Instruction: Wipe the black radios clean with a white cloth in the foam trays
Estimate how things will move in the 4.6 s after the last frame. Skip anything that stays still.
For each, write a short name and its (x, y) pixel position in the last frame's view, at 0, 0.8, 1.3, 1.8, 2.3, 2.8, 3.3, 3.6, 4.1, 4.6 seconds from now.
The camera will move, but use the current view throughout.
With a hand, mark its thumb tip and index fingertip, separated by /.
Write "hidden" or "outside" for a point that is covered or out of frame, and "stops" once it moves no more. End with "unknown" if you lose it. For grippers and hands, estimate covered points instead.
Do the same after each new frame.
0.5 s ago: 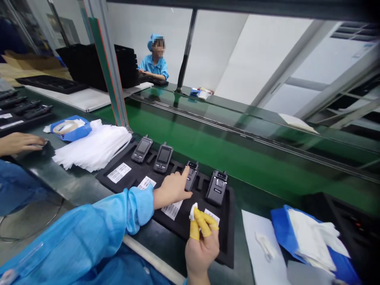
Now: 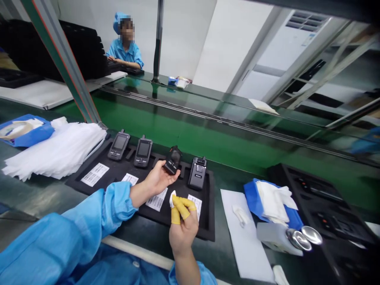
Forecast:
small white cloth wad: (173, 199) (243, 227) (246, 231) (246, 231) (246, 231) (246, 231) (246, 231) (246, 231) hidden hidden
small white cloth wad: (240, 215) (240, 215) (240, 215) (240, 215) (240, 215) (247, 206) (327, 230) (293, 229) (196, 153) (195, 154)
left hand: (167, 161)/(172, 164) (165, 179)/(167, 169) (169, 172)/(172, 174) (165, 172)/(166, 174) (169, 180)/(167, 176) (174, 202)/(172, 191) (172, 200)/(170, 193) (170, 206)/(173, 205) (199, 219)/(196, 193) (199, 219)/(195, 193)
right hand: (176, 208)/(173, 199) (253, 241)/(246, 234) (185, 181)/(197, 175) (203, 172)/(192, 172) (205, 180)/(211, 174) (243, 205)/(242, 205) (329, 240)/(318, 230) (312, 243)/(299, 239) (206, 164)/(199, 162) (204, 168)/(198, 168)

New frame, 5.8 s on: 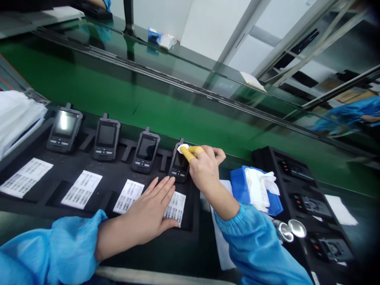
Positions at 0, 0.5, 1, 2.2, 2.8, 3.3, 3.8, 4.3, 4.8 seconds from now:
small white cloth wad: (182, 148) (170, 181) (184, 175) (150, 150) (139, 142) (139, 150) (141, 140) (143, 169) (142, 155)
left hand: (178, 224)/(176, 190) (171, 208)/(168, 190) (170, 209)/(169, 199) (134, 207)/(134, 196) (137, 211)/(137, 190) (137, 212)/(137, 190) (135, 209)/(137, 189) stops
right hand: (192, 159)/(183, 157) (178, 187)/(173, 188) (194, 183)/(184, 184) (166, 158)/(156, 157) (152, 152)/(146, 153) (151, 158)/(147, 163) (152, 149)/(149, 154) (155, 179)/(148, 183) (152, 165)/(147, 169)

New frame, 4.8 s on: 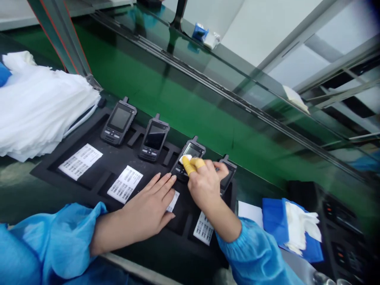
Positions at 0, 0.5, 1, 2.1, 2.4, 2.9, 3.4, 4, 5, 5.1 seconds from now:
small white cloth wad: (185, 159) (193, 164) (179, 154) (143, 144) (158, 130) (153, 139) (153, 142) (144, 140) (106, 130) (112, 113)
left hand: (174, 213)/(175, 192) (173, 213)/(175, 193) (152, 201)/(148, 188) (146, 195)/(143, 178) (146, 194)/(142, 178) (145, 194)/(143, 179) (144, 194)/(143, 178) (132, 195)/(132, 177) (115, 185)/(113, 163) (114, 184)/(113, 165)
right hand: (194, 172)/(186, 174) (203, 176)/(191, 171) (192, 168)/(180, 163) (152, 151)/(146, 152) (168, 138)/(163, 142) (163, 149)/(155, 149) (163, 152)/(154, 150) (156, 154)/(146, 151) (114, 135)/(114, 140) (121, 124)/(120, 129)

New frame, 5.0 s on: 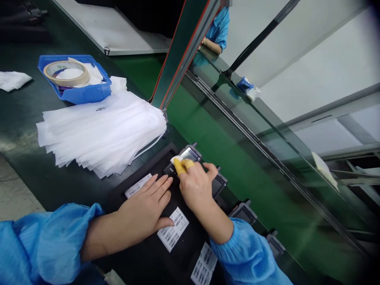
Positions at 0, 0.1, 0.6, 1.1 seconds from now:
small white cloth wad: (176, 160) (186, 147) (176, 173) (171, 167)
right hand: (185, 169)/(179, 171) (193, 161)/(187, 163) (184, 186)/(176, 182) (177, 178)/(172, 179)

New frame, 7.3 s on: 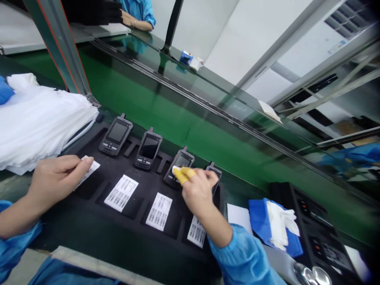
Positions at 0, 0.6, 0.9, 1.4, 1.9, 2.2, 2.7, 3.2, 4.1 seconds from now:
small white cloth wad: (176, 170) (182, 167) (173, 182) (146, 140) (150, 141) (145, 167) (117, 129) (121, 133) (244, 252)
left hand: (94, 161)/(81, 176) (165, 184)/(158, 184) (167, 183)/(161, 185) (144, 191)/(142, 179) (140, 191)/(141, 177) (140, 191)/(142, 176) (112, 183)/(110, 168) (110, 183)/(109, 167) (118, 227)/(124, 214)
right hand: (185, 177)/(177, 176) (192, 176)/(182, 174) (187, 191)/(175, 188) (158, 147)/(151, 148) (160, 151)/(150, 150) (158, 173)/(146, 172) (131, 137)/(124, 138) (129, 144)/(123, 146) (252, 267)/(246, 257)

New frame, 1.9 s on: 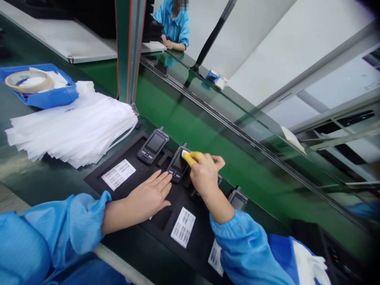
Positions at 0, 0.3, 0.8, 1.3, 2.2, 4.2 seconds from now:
black handheld radio: (153, 146) (153, 146) (153, 146) (153, 146) (153, 146) (235, 101)
black handheld radio: (179, 163) (179, 163) (179, 163) (179, 163) (179, 163) (256, 112)
black handheld radio: (216, 181) (216, 181) (216, 181) (216, 181) (216, 181) (275, 127)
black handheld radio: (237, 201) (237, 201) (237, 201) (237, 201) (237, 201) (288, 138)
black foam tray: (169, 204) (169, 204) (169, 204) (169, 204) (169, 204) (242, 125)
small white cloth wad: (185, 154) (175, 177) (157, 137) (158, 141) outside hidden
left hand: (171, 201)/(171, 186) (170, 200)/(172, 185) (147, 187)/(146, 172) (145, 187)/(144, 171) (152, 232)/(157, 220) (245, 138)/(236, 128)
right hand: (193, 165)/(183, 162) (187, 185)/(176, 182) (169, 146)/(160, 146) (164, 152)/(157, 153) outside outside

